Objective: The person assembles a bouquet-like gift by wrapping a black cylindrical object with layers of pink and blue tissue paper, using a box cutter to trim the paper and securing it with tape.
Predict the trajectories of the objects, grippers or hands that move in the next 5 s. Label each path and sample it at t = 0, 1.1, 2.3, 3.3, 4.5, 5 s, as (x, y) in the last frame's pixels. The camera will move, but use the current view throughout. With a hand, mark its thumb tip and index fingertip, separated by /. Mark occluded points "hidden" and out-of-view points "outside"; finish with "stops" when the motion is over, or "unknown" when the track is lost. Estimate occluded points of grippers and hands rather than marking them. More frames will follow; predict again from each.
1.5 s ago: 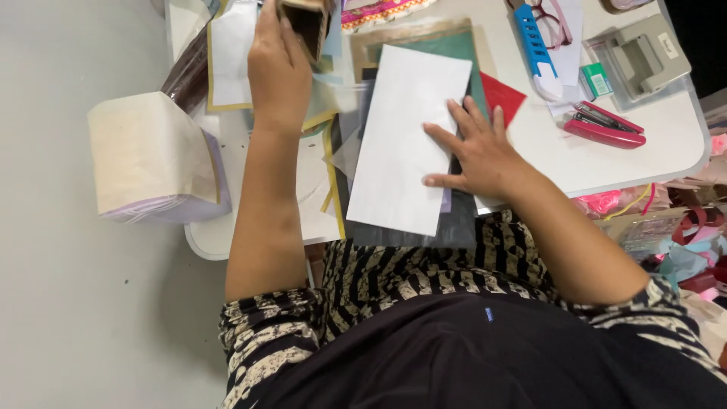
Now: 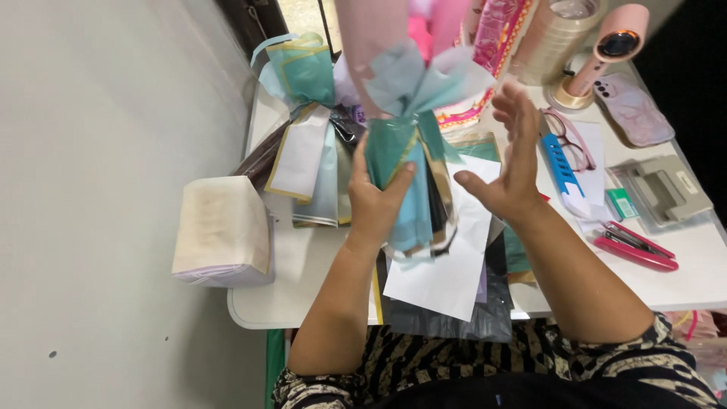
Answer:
pink and blue paper-wrapped bouquet: (407, 114) (458, 141) (439, 158) (441, 151) (449, 165) (450, 167)
left hand: (415, 169)/(368, 133) (445, 208)/(441, 163) (461, 198)/(411, 155) (455, 192)/(417, 153) (448, 208)/(406, 158) (445, 206)/(409, 156)
right hand: (452, 174)/(528, 90) (469, 179)/(497, 121) (472, 166)/(471, 164) (470, 166)/(470, 159) (458, 173)/(459, 165) (455, 184)/(460, 159)

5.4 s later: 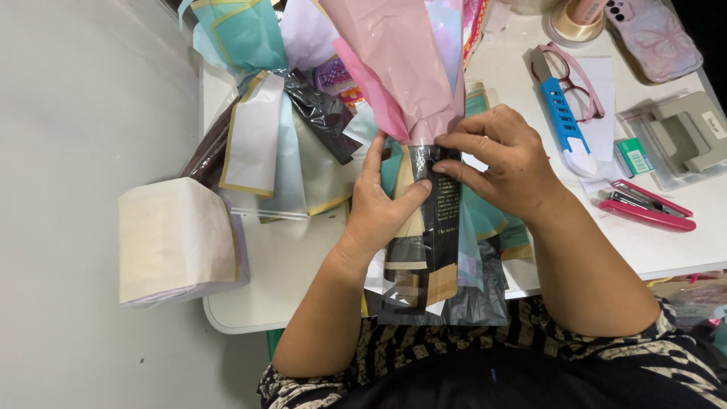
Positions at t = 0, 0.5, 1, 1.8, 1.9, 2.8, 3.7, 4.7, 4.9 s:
pink and blue paper-wrapped bouquet: (429, 139) (430, 137) (421, 127) (459, 126) (433, 129) (410, 122) (417, 124) (438, 130) (430, 126)
teal gold-edged wrapping paper piece: hidden hidden hidden (584, 179) (552, 190) hidden hidden hidden hidden
left hand: (428, 189)/(380, 129) (433, 186)/(379, 128) (425, 172)/(369, 125) (402, 182)/(373, 113) (422, 195)/(405, 125) (425, 176)/(365, 116) (423, 171)/(371, 124) (443, 180)/(393, 130) (435, 178)/(384, 132)
right hand: (434, 158)/(439, 137) (441, 150)/(444, 154) (424, 175)/(440, 128) (528, 153)/(483, 85) (516, 152)/(483, 88) (450, 154)/(462, 122) (445, 144)/(446, 125) (468, 125)/(469, 128) (459, 126)/(453, 127)

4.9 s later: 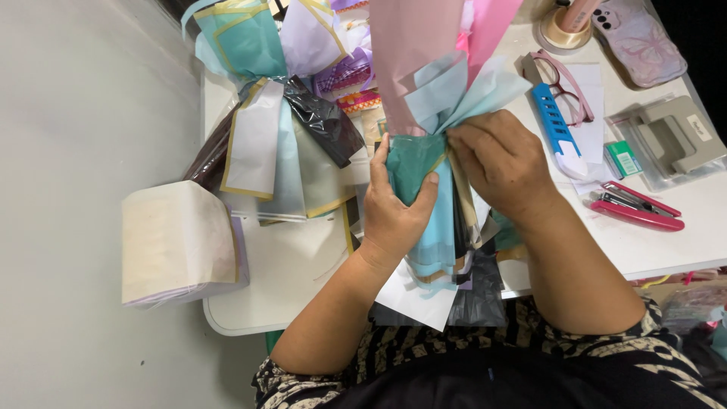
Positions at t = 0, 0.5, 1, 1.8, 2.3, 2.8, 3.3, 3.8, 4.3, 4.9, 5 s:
pink and blue paper-wrapped bouquet: (425, 130) (423, 135) (430, 135) (426, 138) (432, 138) (415, 132) (423, 135) (439, 142) (415, 128) (405, 115) (408, 115)
left hand: (430, 180)/(380, 136) (438, 184)/(386, 139) (438, 185)/(390, 139) (443, 187)/(390, 140) (444, 189)/(396, 140) (422, 184)/(376, 141) (437, 184)/(381, 139) (449, 194)/(396, 144) (417, 172)/(371, 136) (403, 157)/(370, 128) (405, 159)/(372, 128)
right hand: (452, 128)/(447, 130) (448, 129)/(446, 137) (456, 129)/(457, 136) (443, 132)/(441, 138) (460, 129)/(458, 133) (477, 135)/(470, 129) (451, 136)/(452, 130) (486, 120)/(484, 127) (540, 92)/(552, 87) (667, 118)/(691, 110) (634, 143)/(648, 135)

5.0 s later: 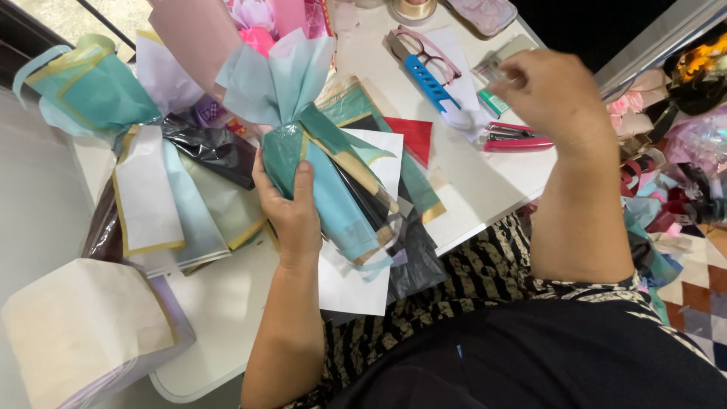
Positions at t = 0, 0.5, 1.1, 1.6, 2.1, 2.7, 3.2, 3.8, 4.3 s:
pink and blue paper-wrapped bouquet: (290, 123) (278, 125) (290, 126) (302, 136) (396, 110) (569, 91) (505, 126) (460, 195) (427, 195)
blue and white box cutter: (429, 83) (418, 79) (409, 120) (379, 180) (523, 201) (697, 225) (628, 222) (517, 233) (484, 226)
left hand: (301, 165)/(261, 145) (302, 161)/(252, 144) (312, 162)/(255, 144) (325, 176)/(260, 150) (412, 210)/(356, 157) (537, 201)/(495, 118) (502, 223)/(446, 154) (460, 253)/(413, 201) (421, 257)/(381, 199)
right hand: (494, 89)/(503, 79) (426, 105)/(439, 85) (441, 143)/(428, 99) (401, 190)/(395, 158) (501, 222)/(516, 188) (601, 235)/(656, 191) (560, 232)/(575, 212) (502, 238)/(510, 220) (486, 224)/(489, 210)

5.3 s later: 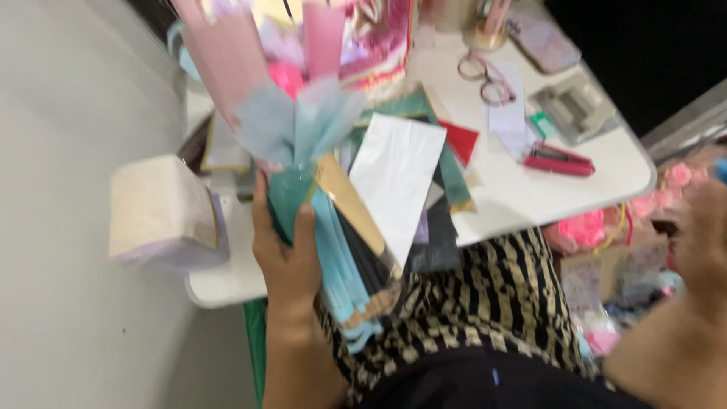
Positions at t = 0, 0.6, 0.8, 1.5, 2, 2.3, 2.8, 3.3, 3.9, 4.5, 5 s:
pink and blue paper-wrapped bouquet: (295, 161) (354, 158) (379, 159) (472, 169) (456, 175) (451, 178) (426, 154) (329, 137) (412, 126) (432, 148) (478, 169)
blue and white box cutter: (720, 170) (479, 122) (508, 136) stops
teal gold-edged wrapping paper piece: hidden hidden hidden (367, 180) (348, 173) (348, 181) (306, 191) (215, 217) (292, 187) (318, 175) (373, 171)
strip of clear tape: hidden hidden hidden hidden hidden (512, 170) (480, 257) outside (684, 177) hidden hidden
left hand: (301, 206)/(257, 172) (366, 208)/(309, 163) (397, 210)/(330, 167) (443, 245)/(403, 192) (461, 240)/(391, 170) (458, 236)/(387, 173) (427, 201)/(374, 176) (349, 187)/(291, 184) (409, 182)/(367, 165) (443, 216)/(372, 171) (459, 242)/(416, 168)
right hand: (692, 202)/(711, 191) (480, 145)/(482, 108) (484, 145)/(477, 133) (487, 229)/(515, 151) (493, 231)/(501, 172) (508, 184)/(509, 183) (518, 263)/(518, 266) outside (656, 173)/(696, 184) (697, 170)/outside (563, 242)/(604, 196)

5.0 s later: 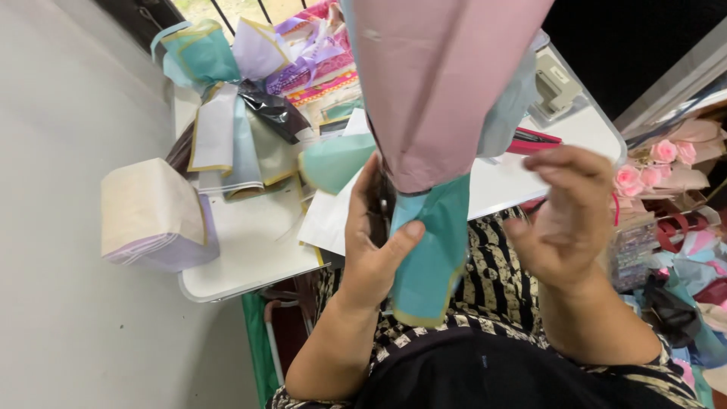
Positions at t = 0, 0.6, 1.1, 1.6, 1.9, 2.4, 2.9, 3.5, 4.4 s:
pink and blue paper-wrapped bouquet: (432, 153) (379, 172) (392, 171) (386, 181) (390, 188) (345, 209) (309, 239) (286, 248) (229, 191)
teal gold-edged wrapping paper piece: (335, 161) (458, 171) (484, 178) (466, 187) (495, 177) (519, 160) (515, 158) (517, 155) (596, 164)
left hand: (417, 222)/(378, 157) (386, 201)/(392, 167) (379, 215)/(383, 183) (422, 220)/(390, 172) (406, 225)/(391, 180) (341, 232)/(378, 192) (347, 243)/(387, 214) (276, 218)/(378, 203) (272, 206)/(258, 166)
right hand: (514, 216)/(545, 170) (479, 211)/(528, 143) (470, 164)/(469, 164) (449, 170)/(451, 172) (488, 150)/(488, 150) (508, 126)/(514, 146) (510, 136)/(504, 136) (510, 135)/(507, 136) (627, 131)/(604, 131)

